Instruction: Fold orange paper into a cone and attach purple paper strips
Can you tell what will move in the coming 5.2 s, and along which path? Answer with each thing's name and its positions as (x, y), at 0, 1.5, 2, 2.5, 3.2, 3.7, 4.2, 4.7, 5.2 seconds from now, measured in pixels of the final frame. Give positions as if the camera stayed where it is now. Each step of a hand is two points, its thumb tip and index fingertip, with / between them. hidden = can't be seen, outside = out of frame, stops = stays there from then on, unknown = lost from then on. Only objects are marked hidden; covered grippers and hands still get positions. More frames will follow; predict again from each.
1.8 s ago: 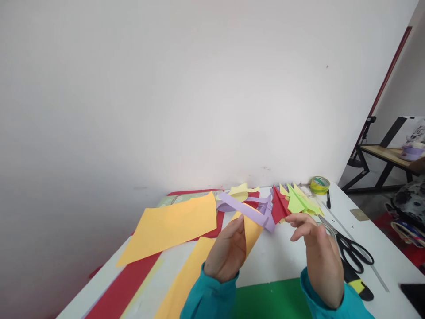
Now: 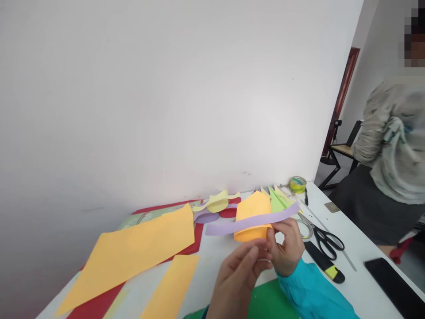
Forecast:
orange paper cone: (253, 215) (274, 269) (270, 276) (266, 284) (270, 288) (257, 289) (249, 290) (252, 287) (264, 295)
purple paper strip: (252, 222) hidden (250, 240) (248, 241) (254, 235) (243, 240) (247, 245) (247, 243) (261, 238)
left hand: (259, 248)/(266, 245) (242, 253)/(237, 260) unknown

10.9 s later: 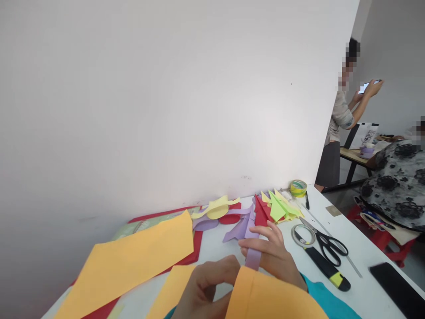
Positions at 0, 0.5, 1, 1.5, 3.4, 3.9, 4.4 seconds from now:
orange paper cone: (271, 298) (246, 307) (250, 308) (255, 306) (251, 311) (252, 318) (130, 276)
purple paper strip: (253, 257) (252, 261) (243, 259) (248, 263) (243, 272) (251, 263) (213, 265)
left hand: (248, 289)/(253, 294) (245, 295)/(238, 315) (240, 298)/(239, 304) (248, 297)/(247, 296) (244, 300)/(243, 303) (247, 309)/(252, 315) (209, 251)/(213, 258)
right hand: (247, 273)/(235, 257) (323, 275)/(251, 248) (312, 235)/(266, 231) (255, 282)/(242, 279) (254, 298)/(239, 283) (315, 265)/(263, 233) (294, 232)/(261, 236)

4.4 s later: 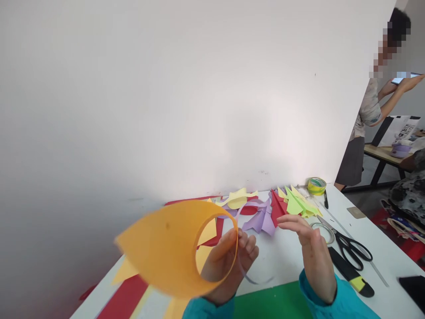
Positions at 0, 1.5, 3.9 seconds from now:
orange paper cone: (176, 246) (265, 290) (260, 292)
purple paper strip: (239, 248) (269, 258) (265, 265)
left hand: (236, 235)/(238, 242) (271, 269)/(270, 254) (265, 280)/(270, 286)
right hand: (316, 228)/(282, 228) (285, 286)/(263, 265) (270, 269)/(267, 276)

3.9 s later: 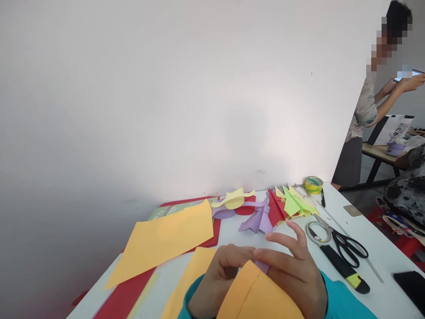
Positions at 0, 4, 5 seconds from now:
orange paper cone: (256, 294) hidden (267, 220)
right hand: (266, 270)/(264, 276) (325, 253)/(274, 228) (280, 239)/(269, 238)

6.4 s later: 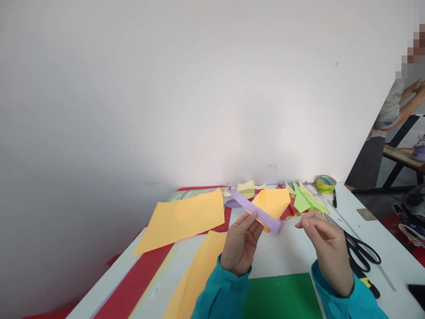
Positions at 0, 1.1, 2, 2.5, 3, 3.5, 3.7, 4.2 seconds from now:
orange paper cone: (269, 206) (254, 201) (251, 194) stops
right hand: (303, 221)/(298, 230) (296, 226)/(293, 238) stops

